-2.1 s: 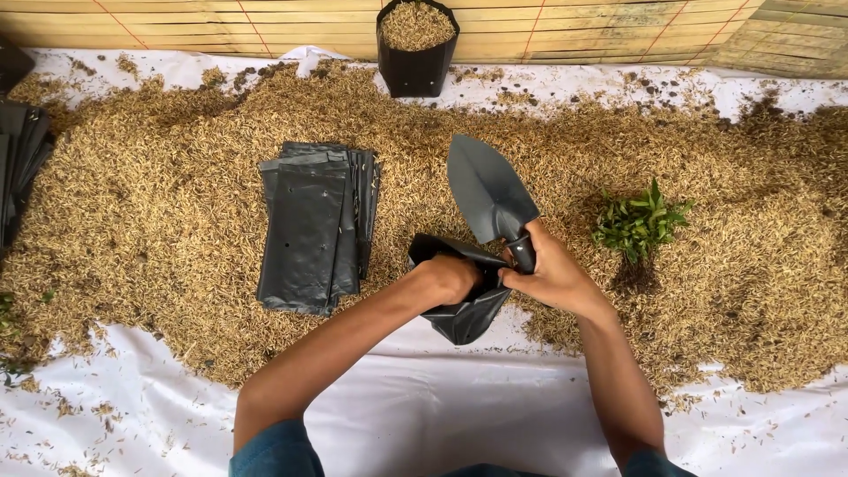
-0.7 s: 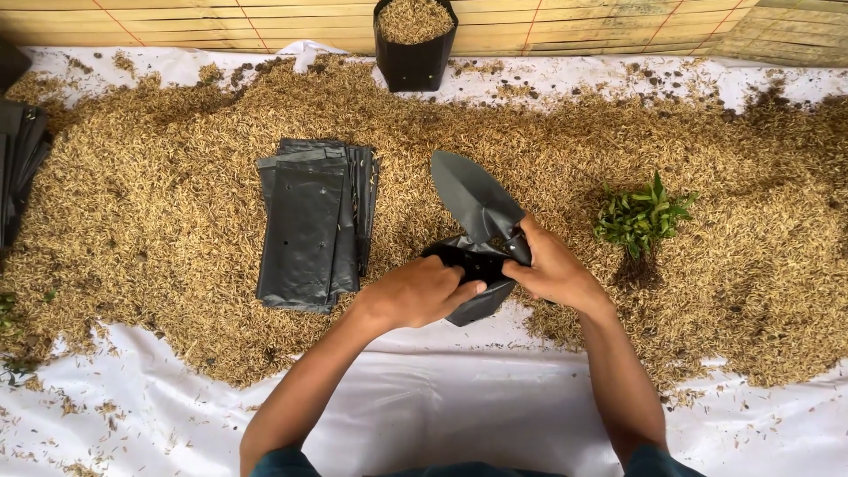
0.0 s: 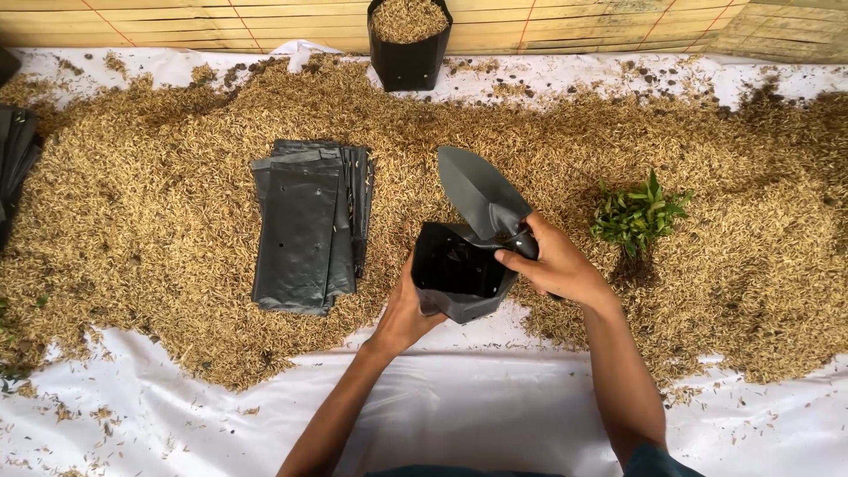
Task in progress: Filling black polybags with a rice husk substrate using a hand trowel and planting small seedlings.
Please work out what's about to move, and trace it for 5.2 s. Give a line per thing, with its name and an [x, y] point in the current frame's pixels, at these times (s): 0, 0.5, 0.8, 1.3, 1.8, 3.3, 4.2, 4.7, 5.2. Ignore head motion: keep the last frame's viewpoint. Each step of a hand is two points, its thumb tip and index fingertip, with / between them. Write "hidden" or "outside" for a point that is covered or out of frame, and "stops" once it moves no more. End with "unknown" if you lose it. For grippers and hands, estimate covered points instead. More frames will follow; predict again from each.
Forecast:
dark hand trowel: [493, 208] [487, 205] [512, 185] [506, 191] [525, 180] [585, 166] [560, 169] [542, 214] [587, 187]
open black polybag: [460, 270] [476, 281] [464, 268] [464, 278] [464, 267] [466, 259] [483, 254] [478, 262] [484, 263]
left hand: [452, 315]/[419, 244] [441, 305]/[432, 243] [420, 293]/[411, 250] [410, 300]/[413, 257] [451, 319]/[411, 246] [450, 308]/[418, 248] [460, 303]/[431, 238] stops
right hand: [512, 264]/[506, 225] [492, 248]/[505, 229] [514, 233]/[521, 210] [513, 245]/[518, 226] [524, 229]/[535, 203] [599, 175]/[600, 148] [582, 175]/[583, 159] [555, 224]/[557, 197] [617, 190]/[612, 158]

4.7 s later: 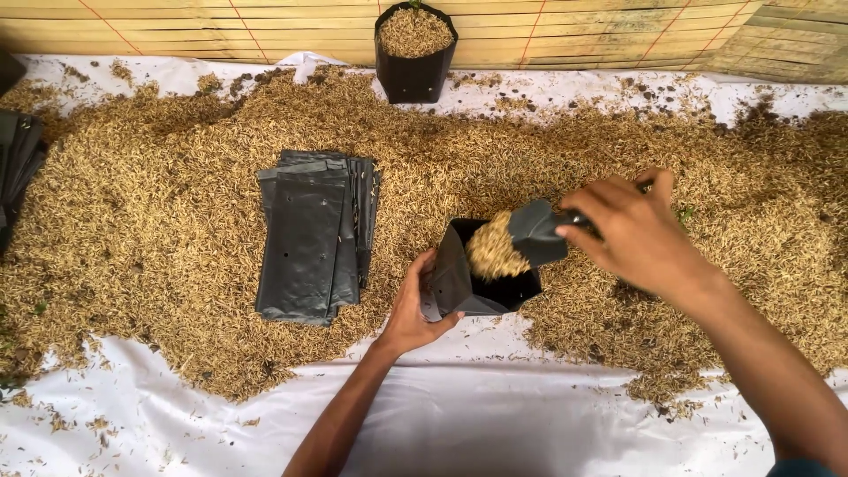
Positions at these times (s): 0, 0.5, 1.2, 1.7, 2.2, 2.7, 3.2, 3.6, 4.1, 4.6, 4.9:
dark hand trowel: [545, 229] [588, 203] [595, 175] [535, 195] [562, 197] [533, 240] [586, 163] [596, 136] [564, 172] [563, 176] [578, 176]
open black polybag: [480, 274] [486, 276] [484, 275] [486, 274] [481, 272] [483, 280] [484, 296] [481, 308] [476, 283] [482, 283] [482, 275]
left hand: [462, 314]/[429, 249] [463, 319]/[435, 252] [463, 316]/[433, 251] [463, 322]/[436, 252] [455, 318]/[435, 252] [468, 317]/[430, 249] [472, 335]/[434, 249] [470, 342]/[434, 254] [470, 316]/[429, 245] [470, 319]/[442, 254] [474, 306]/[433, 241]
right hand: [558, 239]/[559, 212] [618, 207]/[613, 175] [613, 180]/[616, 156] [550, 199]/[546, 188] [582, 196]/[574, 182] [544, 240]/[540, 212] [613, 166]/[613, 139] [615, 141]/[625, 124] [581, 172]/[582, 161] [580, 176]/[577, 166] [602, 178]/[597, 166]

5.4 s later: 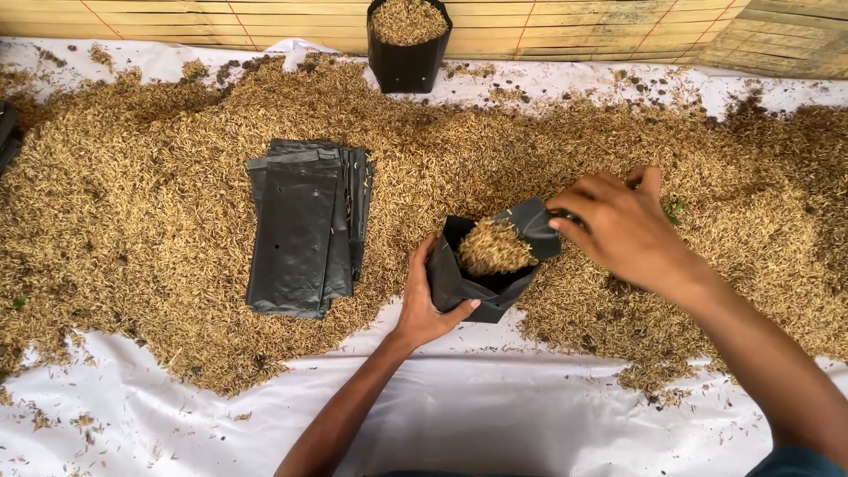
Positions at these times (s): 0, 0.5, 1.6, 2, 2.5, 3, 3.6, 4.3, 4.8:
dark hand trowel: [538, 225] [534, 229] [554, 309] [524, 311] [511, 319] [516, 311] [514, 311] [519, 313] [506, 319]
open black polybag: [477, 276] [482, 277] [477, 306] [469, 313] [469, 312] [471, 308] [470, 304] [475, 302] [469, 298]
left hand: [473, 304]/[431, 234] [444, 293]/[428, 217] [452, 274]/[466, 291] [461, 278]/[481, 274] [472, 271]/[488, 257] [465, 281]/[485, 266] [435, 292]/[471, 274] [454, 283]/[480, 259] [468, 267]/[480, 250]
right hand: [555, 231]/[553, 217] [572, 234]/[568, 224] [528, 297]/[531, 312] [507, 309]/[509, 308] [504, 308]/[495, 305] [511, 313]/[514, 314] [507, 301]/[507, 300] [518, 303]/[511, 299] [507, 308]/[497, 299]

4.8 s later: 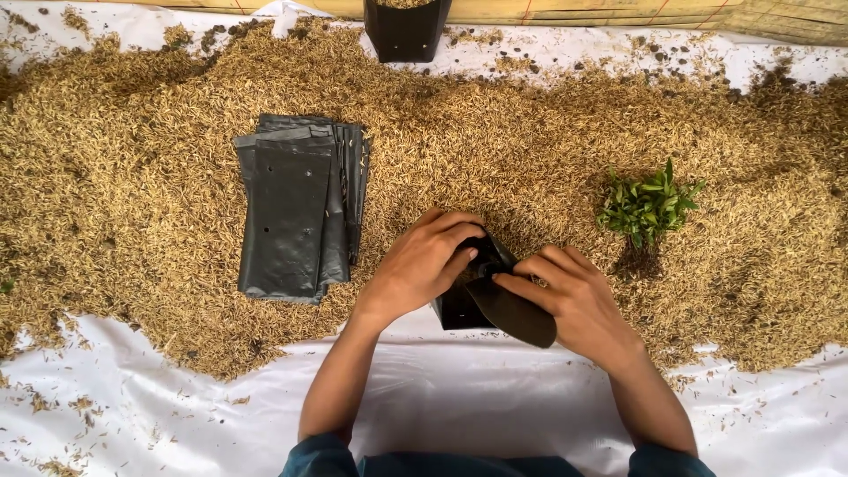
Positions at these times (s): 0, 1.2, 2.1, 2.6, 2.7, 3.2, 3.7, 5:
dark hand trowel: [509, 309] [605, 201] [541, 315] [473, 262] [477, 260] [557, 215] [504, 341] [530, 272]
open black polybag: [470, 286] [477, 279] [418, 270] [410, 284] [420, 289] [429, 290] [393, 279] [415, 275]
left hand: [470, 254]/[483, 235] [449, 303]/[430, 227] [390, 291]/[391, 286] [404, 319]/[399, 297] [411, 317]/[412, 329] [439, 328]/[440, 348] [377, 338]/[371, 321] [420, 311]/[426, 330]
right hand: [510, 298]/[499, 287] [589, 254]/[588, 220] [561, 353]/[573, 327] [495, 279]/[498, 275] [505, 283]/[502, 278] [578, 256]/[558, 264] [538, 357]/[527, 331] [573, 304]/[558, 280]

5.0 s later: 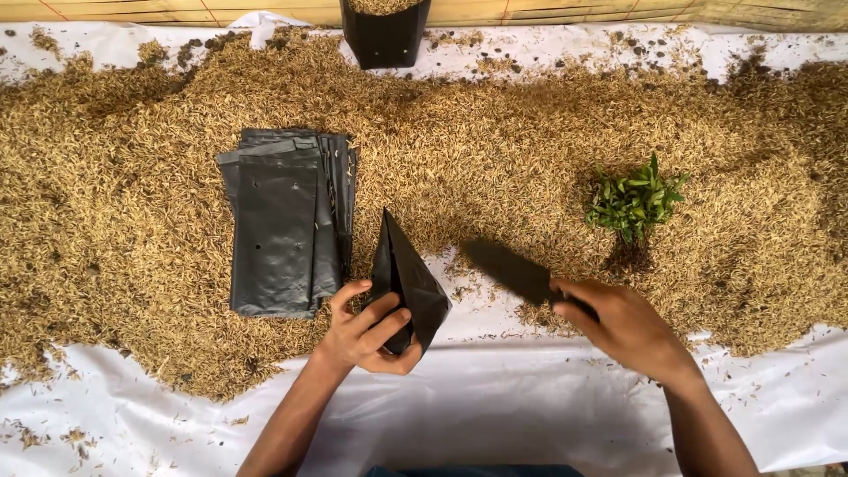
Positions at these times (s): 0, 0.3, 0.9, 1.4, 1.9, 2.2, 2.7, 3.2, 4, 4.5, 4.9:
dark hand trowel: [522, 276] [526, 298] [461, 253] [534, 185] [491, 186] [504, 179] [525, 187] [437, 247] [612, 253] [555, 196] [555, 194]
open black polybag: [407, 286] [409, 285] [406, 288] [419, 289] [450, 264] [447, 272] [454, 275] [456, 260] [463, 253] [457, 249] [466, 259]
left hand: [414, 322]/[421, 342] [415, 323]/[423, 344] [412, 328]/[421, 347] [431, 328]/[436, 344] [477, 308]/[480, 319] [456, 342]/[445, 309] [444, 325]/[397, 253] [446, 300]/[404, 240] [461, 296]/[405, 234] [457, 294]/[406, 227] [462, 301]/[409, 225]
right hand: [566, 305]/[551, 282] [551, 330]/[553, 309] [476, 263]/[488, 250] [556, 224]/[551, 223] [465, 264]/[482, 247] [482, 259]/[494, 250] [503, 265]/[517, 259] [453, 303]/[461, 285] [628, 291]/[669, 282] [560, 225]/[586, 214] [560, 215]/[586, 205]

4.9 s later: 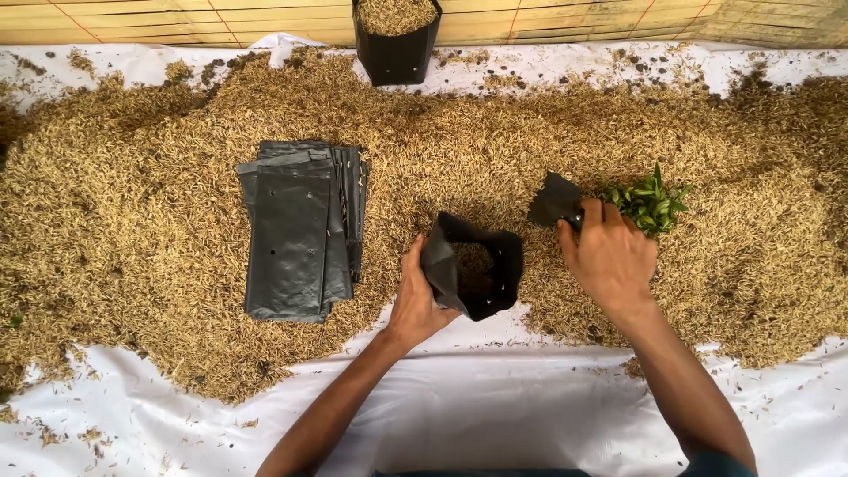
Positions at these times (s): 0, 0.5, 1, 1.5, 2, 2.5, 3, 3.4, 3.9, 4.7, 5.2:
dark hand trowel: [558, 203] [570, 217] [515, 243] [625, 155] [573, 160] [534, 174] [558, 173] [528, 218] [573, 166] [588, 145] [531, 179]
left hand: [468, 307]/[418, 233] [473, 302]/[418, 234] [471, 300]/[416, 235] [472, 299]/[418, 234] [472, 297]/[420, 233] [471, 305]/[426, 232] [477, 293]/[422, 233] [485, 301]/[424, 236] [482, 333]/[486, 281] [470, 327]/[410, 245] [473, 315]/[429, 243]
right hand: [563, 223]/[589, 213] [601, 236]/[610, 212] [566, 252]/[546, 216] [660, 163]/[663, 135] [598, 167]/[604, 144] [556, 182]/[551, 166] [584, 178]/[576, 159] [547, 222]/[545, 183] [607, 173]/[608, 155] [605, 151]/[617, 138] [557, 186]/[554, 171]

